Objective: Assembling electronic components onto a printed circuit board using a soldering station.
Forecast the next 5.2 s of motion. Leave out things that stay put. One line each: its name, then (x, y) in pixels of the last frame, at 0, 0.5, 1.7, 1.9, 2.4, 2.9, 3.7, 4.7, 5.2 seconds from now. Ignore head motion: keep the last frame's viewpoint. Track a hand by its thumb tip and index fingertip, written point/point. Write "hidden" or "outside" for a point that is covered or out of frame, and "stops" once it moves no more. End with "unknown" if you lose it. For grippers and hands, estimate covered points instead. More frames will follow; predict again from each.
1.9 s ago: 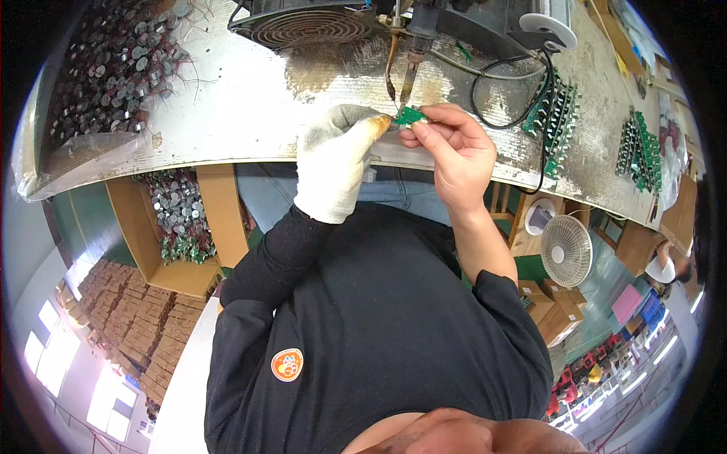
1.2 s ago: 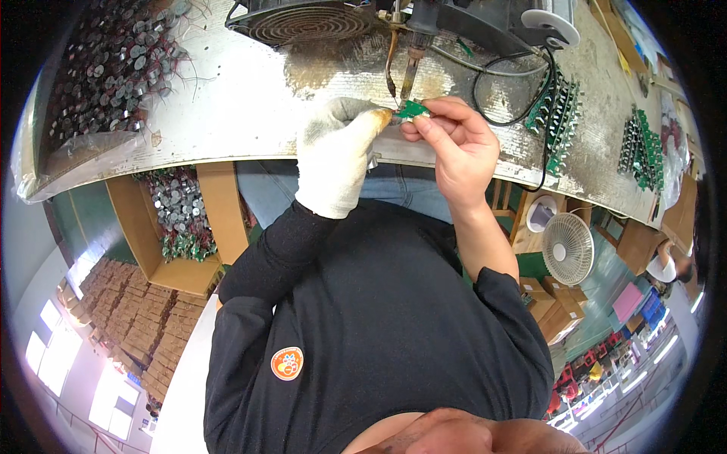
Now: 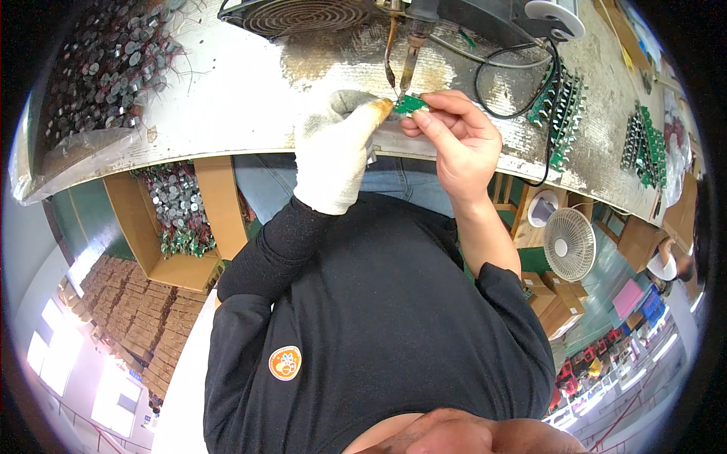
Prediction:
left hand: (378, 104)/(384, 103) (381, 105)/(387, 106) (133, 190)/(136, 194) (140, 165)/(137, 173) (154, 12)/(112, 31) unknown
right hand: (424, 116)/(425, 100) (424, 118)/(425, 100) (467, 106)/(462, 101) (480, 120)/(477, 118) (456, 124)/(455, 125) (473, 148)/(484, 153) (464, 144)/(477, 149) unknown

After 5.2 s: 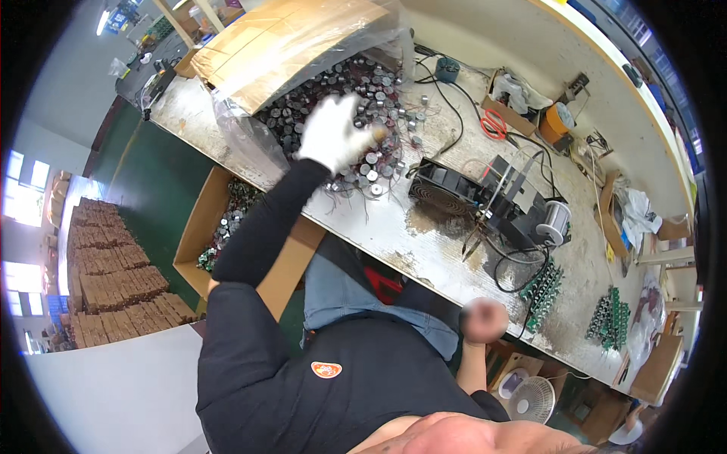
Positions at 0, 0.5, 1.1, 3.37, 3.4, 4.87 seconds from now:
green circuit board strip: hidden hidden hidden (543, 298) (544, 298) (443, 297)
left hand: (378, 131)/(349, 103) (328, 104)/(298, 111) (323, 155)/(300, 128) (379, 216)/(382, 209) (383, 222)/(385, 215) (438, 270)/(435, 273)
right hand: (478, 299)/(484, 307) (480, 299)/(483, 306) (479, 299)/(484, 304) (544, 294)/(557, 291) (543, 294)/(557, 291) (449, 291)/(457, 278)

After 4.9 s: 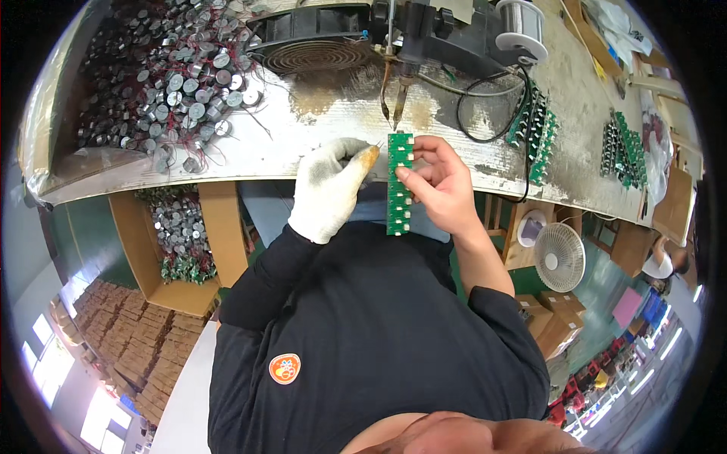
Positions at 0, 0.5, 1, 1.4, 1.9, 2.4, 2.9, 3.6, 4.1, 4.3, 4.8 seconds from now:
green circuit board strip: (400, 183) (398, 176) (399, 171) (397, 174) (398, 175) (397, 177) (398, 175) (414, 155) (409, 151) (411, 152) (403, 155)
left hand: (372, 154)/(373, 157) (378, 143)/(380, 148) (377, 140)/(378, 139) (375, 144)/(378, 146) (376, 138)/(378, 143) (375, 137)/(378, 142) (376, 139)/(376, 139) (282, 147)/(276, 128) (254, 120)/(254, 113) (260, 124)/(258, 115) (327, 153)/(330, 136)
right hand: (403, 173)/(408, 149) (402, 168)/(411, 140) (403, 163)/(412, 134) (400, 167)/(411, 140) (401, 168)/(413, 142) (399, 170)/(411, 144) (401, 168)/(413, 143) (416, 148)/(422, 130) (410, 149)/(420, 127) (412, 150)/(421, 129) (402, 159)/(414, 132)

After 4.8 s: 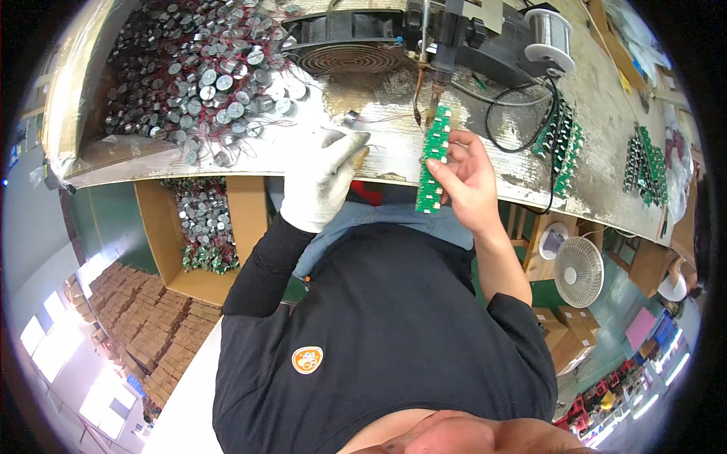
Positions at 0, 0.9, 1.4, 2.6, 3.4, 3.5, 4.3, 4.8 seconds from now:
left hand: (358, 154)/(362, 138) (410, 147)/(411, 148) (408, 142)/(410, 144) (405, 145)/(412, 142) (407, 141)/(408, 144) (406, 143)/(406, 144) (328, 104)/(304, 94) (306, 135)/(298, 131)
right hand: (432, 164)/(444, 137) (429, 175)/(439, 147) (430, 173)/(442, 141) (430, 180)/(441, 149) (428, 179)/(439, 151) (426, 179)/(438, 152) (438, 158)/(448, 136) (439, 161)/(449, 136)

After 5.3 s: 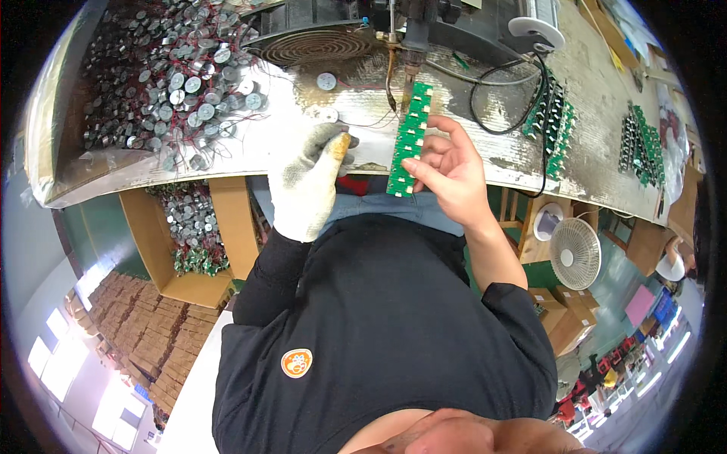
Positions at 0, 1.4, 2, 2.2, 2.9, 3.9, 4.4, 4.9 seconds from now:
left hand: (342, 140)/(342, 130) (385, 134)/(380, 135) (387, 137)/(383, 135) (387, 138)/(382, 135) (385, 138)/(381, 134) (241, 131)/(238, 127) (318, 145)/(313, 132) (380, 135)/(379, 133)

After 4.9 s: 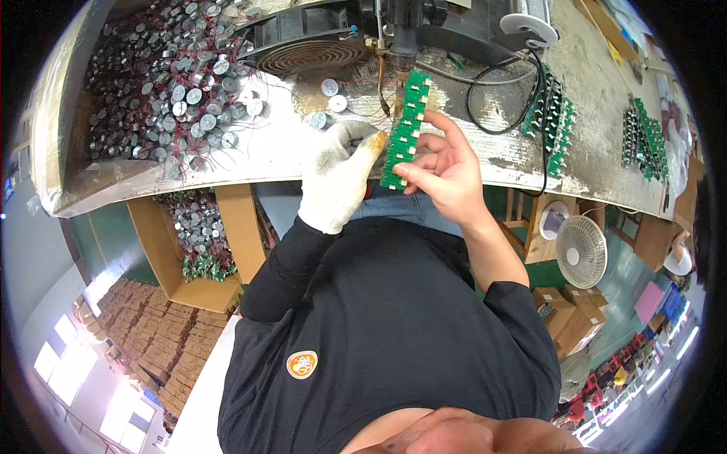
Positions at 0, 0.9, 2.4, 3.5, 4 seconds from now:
round metal component with wires: hidden hidden hidden (198, 72) (281, 113)
left hand: (376, 139)/(376, 137) (375, 130)/(381, 126) (382, 131)/(380, 130) (201, 80)/(191, 73) (288, 132)/(286, 119)
right hand: (403, 170)/(419, 113) (405, 164)/(425, 108) (403, 168)/(423, 112) (408, 154)/(427, 108) (408, 158)/(426, 109)

